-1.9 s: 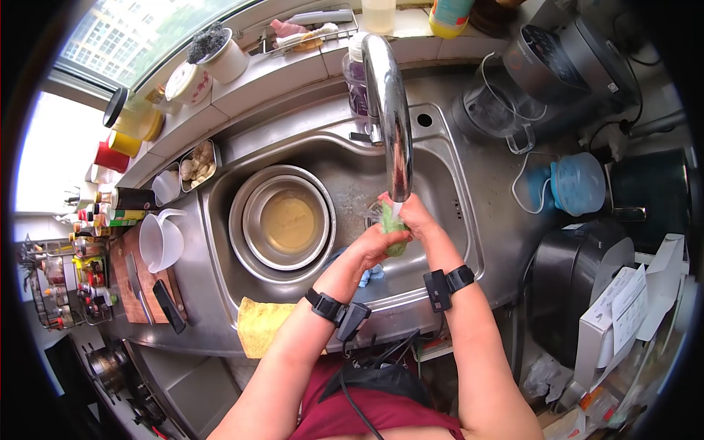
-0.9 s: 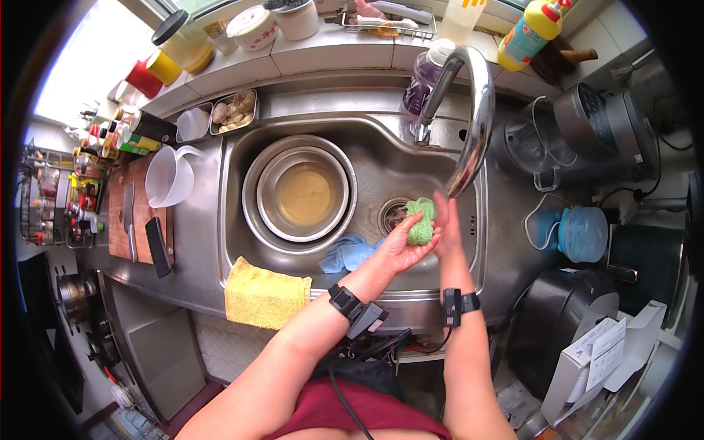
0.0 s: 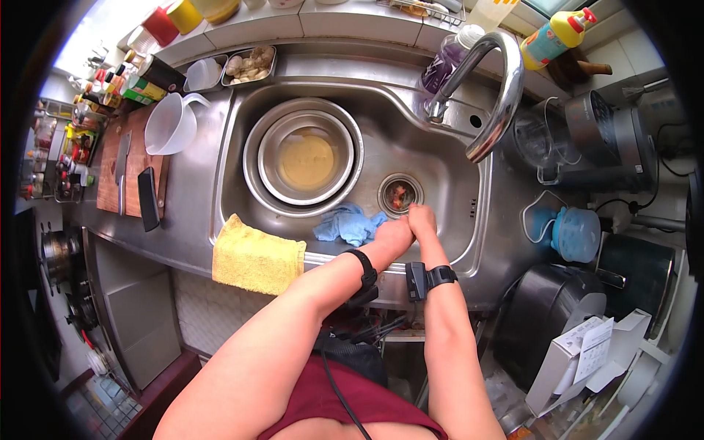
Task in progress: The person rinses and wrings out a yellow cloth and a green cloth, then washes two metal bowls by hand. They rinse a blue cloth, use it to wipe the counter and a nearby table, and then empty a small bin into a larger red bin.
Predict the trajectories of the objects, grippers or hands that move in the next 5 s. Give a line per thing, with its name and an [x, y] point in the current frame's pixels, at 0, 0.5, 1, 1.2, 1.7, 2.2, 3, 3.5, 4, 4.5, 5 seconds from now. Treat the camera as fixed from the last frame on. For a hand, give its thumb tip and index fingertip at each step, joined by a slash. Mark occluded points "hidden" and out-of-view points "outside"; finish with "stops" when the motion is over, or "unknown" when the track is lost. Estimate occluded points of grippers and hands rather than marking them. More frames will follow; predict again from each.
green cloth: [414, 208] [408, 214] [382, 246] [379, 236] [385, 238] [354, 278] stops
blue cloth: [349, 224] [349, 224] [349, 224] [349, 224] [349, 224] [349, 224] [340, 228] [371, 207] [366, 206] [388, 214] [377, 176]
smaller metal bowl: [306, 157] [306, 157] [306, 157] [306, 157] [306, 157] [306, 157] [306, 157] [310, 159] [317, 162] [342, 173] [308, 164]
larger metal bowl: [303, 157] [303, 157] [303, 157] [303, 157] [303, 157] [303, 157] [303, 157] [308, 158] [314, 161] [339, 170] [312, 157]
left hand: [413, 230]/[403, 226] [401, 215]/[399, 220] [355, 258]/[357, 242] [339, 241]/[336, 229] [322, 268]/[322, 258] [342, 321]/[343, 317] [309, 199]/[309, 200] [320, 203]/[322, 203] [306, 197]/[305, 202] [322, 210]/[276, 194] [317, 209]/[284, 205]
right hand: [412, 202]/[413, 210] [437, 204]/[420, 206] [401, 247]/[381, 245] [420, 248]/[407, 245] [431, 273]/[424, 268] [368, 297]/[373, 302] [352, 246]/[352, 230] [373, 193]/[378, 194] [358, 187]/[358, 186] [384, 185]/[393, 180] [315, 166]/[343, 147]

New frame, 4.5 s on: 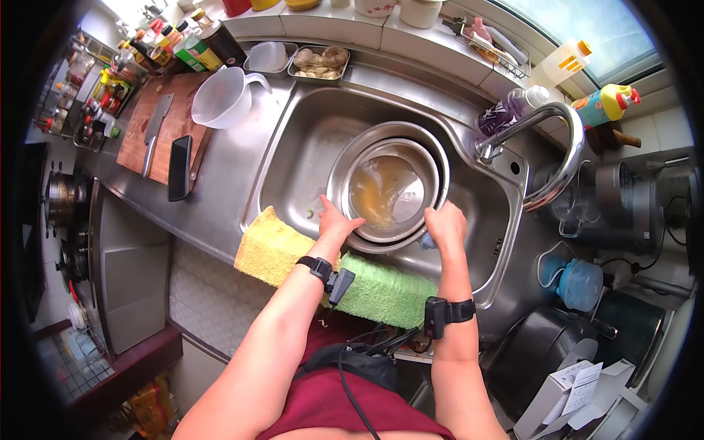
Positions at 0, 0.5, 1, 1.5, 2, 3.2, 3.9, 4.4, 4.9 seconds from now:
blue cloth: [428, 239] [437, 203] [432, 201] [446, 204] [439, 236] [409, 195] [414, 237] [424, 239] [435, 241]
smaller metal bowl: [389, 190] [359, 175] [354, 173] [365, 179] [381, 190] [395, 194] [403, 197] [400, 198] [404, 201]
larger metal bowl: [388, 187] [358, 173] [357, 171] [372, 172] [389, 184] [420, 196] [442, 207] stops
left hand: [362, 222]/[318, 196] [355, 220]/[321, 208] [338, 213]/[322, 205] [343, 213]/[328, 202] [343, 209]/[337, 203] [360, 209]/[328, 186] [381, 201]/[352, 192] [373, 200]/[353, 195] [375, 212]/[374, 203]
right hand: [433, 211]/[439, 208] [384, 182]/[411, 170] [378, 178]/[410, 160] [398, 178]/[429, 165] [439, 208]/[442, 198] [412, 169]/[442, 147] [426, 220]/[435, 220] [442, 228]/[450, 234] [461, 226]/[459, 231]

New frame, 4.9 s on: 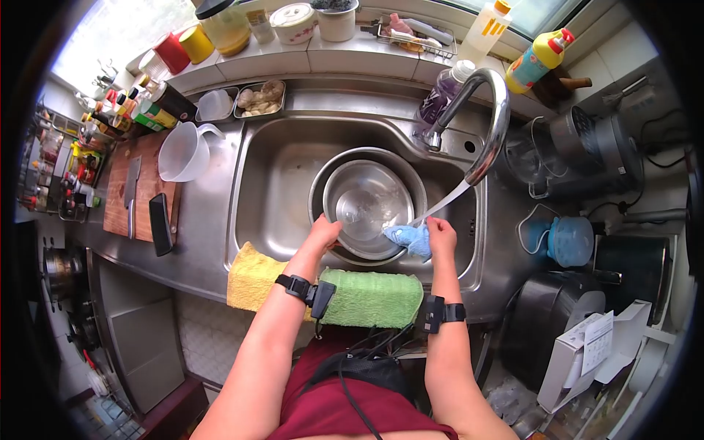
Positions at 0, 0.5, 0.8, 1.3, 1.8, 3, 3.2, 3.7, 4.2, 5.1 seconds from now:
blue cloth: [409, 238] [419, 219] [416, 221] [423, 219] [423, 208] [418, 223] [416, 223] [403, 213] [387, 216] [387, 230]
smaller metal bowl: [367, 208] [398, 223] [400, 224] [404, 216] [399, 210] [392, 209] [395, 207] [408, 206] [401, 208] [401, 221]
left hand: [341, 224]/[340, 217] [354, 234]/[355, 236] [358, 233]/[356, 233] [424, 250]/[428, 208] [410, 236]/[423, 206] [409, 233]/[415, 216] [408, 229]/[410, 218] [389, 218]/[387, 175] [365, 235]/[367, 221] [368, 244]/[366, 230]
right hand: [428, 217]/[428, 222] [422, 224]/[435, 201] [444, 223]/[463, 212] [440, 245]/[440, 236] [436, 241]/[435, 234] [429, 238]/[428, 234] [432, 236]/[431, 233] [437, 237]/[438, 232] [442, 225]/[445, 222] [441, 138]/[439, 129]

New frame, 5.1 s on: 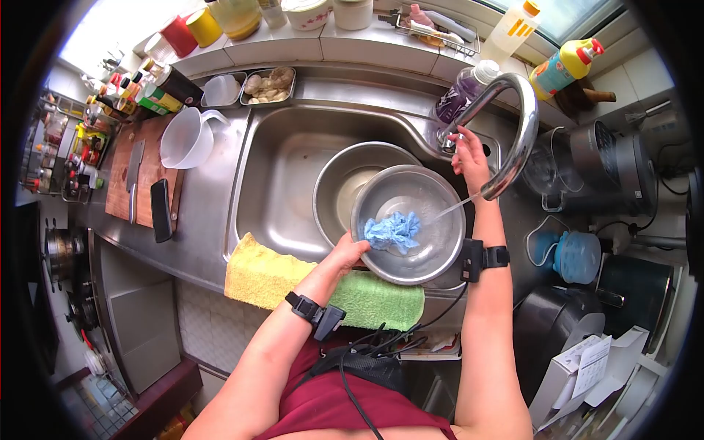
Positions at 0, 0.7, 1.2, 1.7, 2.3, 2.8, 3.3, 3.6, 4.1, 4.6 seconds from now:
blue cloth: [393, 231] [354, 223] [288, 207] [270, 207] [276, 203] [282, 208] [288, 209] [302, 203] [276, 189] [254, 180]
smaller metal bowl: [408, 223] [366, 208] [296, 193] [277, 193] [284, 191] [293, 197] [303, 200] [303, 199] [302, 193] [303, 182]
larger metal bowl: [357, 189] [361, 182] [363, 178] [376, 198] [385, 202] [381, 213] [387, 209] stops
left hand: [372, 244]/[371, 229] [330, 243]/[334, 230] [265, 235]/[273, 222] [249, 235]/[257, 221] [254, 230]/[261, 217] [265, 234]/[271, 217] [273, 235]/[276, 221] [275, 234]/[279, 218] [276, 226]/[289, 218] [284, 228]/[301, 227]
right hand: [457, 141]/[455, 130] [420, 218]/[423, 209] [370, 201]/[363, 173] [400, 218]/[391, 186] [422, 230]/[437, 206] [410, 226]/[427, 208] [291, 220]/[292, 200] [304, 203]/[306, 185] [276, 195]/[278, 184] [261, 180]/[260, 173]

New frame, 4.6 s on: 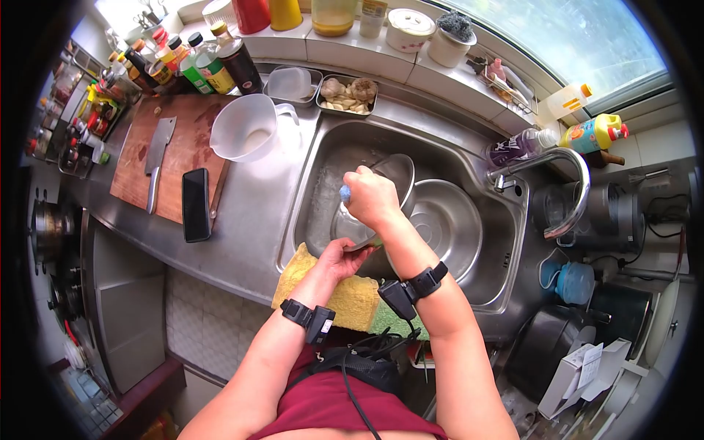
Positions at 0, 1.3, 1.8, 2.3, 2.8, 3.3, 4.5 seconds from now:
blue cloth: [345, 194] [462, 283] [488, 260] [455, 243] [423, 263] [450, 267] [480, 241]
smaller metal bowl: [376, 200] [368, 179] [362, 185] [378, 188] [383, 206] [368, 202] [389, 208]
larger metal bowl: [436, 231] [428, 232] [470, 226] [414, 214] [370, 201] stops
left hand: [353, 244]/[366, 243] [362, 222]/[392, 221] [366, 231]/[398, 225] [359, 242]/[369, 237] [361, 236]/[361, 230] [350, 220]/[332, 214] [479, 227]/[478, 227]
right hand: [353, 195]/[353, 187] [464, 262]/[470, 262] [484, 256]/[488, 255] [446, 236]/[454, 235] [421, 246]/[423, 250] [452, 247]/[450, 250] [502, 227]/[489, 228]

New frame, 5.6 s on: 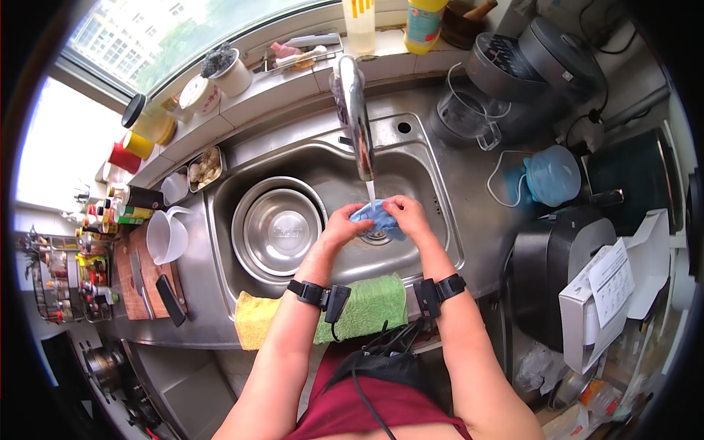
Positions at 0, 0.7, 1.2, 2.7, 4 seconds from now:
left hand: [372, 220]/[366, 208] [375, 213]/[369, 209] [365, 202]/[367, 206] [366, 224]/[371, 203] [352, 200]/[377, 206]
right hand: [384, 205]/[385, 204] [376, 221]/[376, 213] [378, 215]/[376, 195] [371, 213]/[370, 203] [364, 239]/[363, 226]

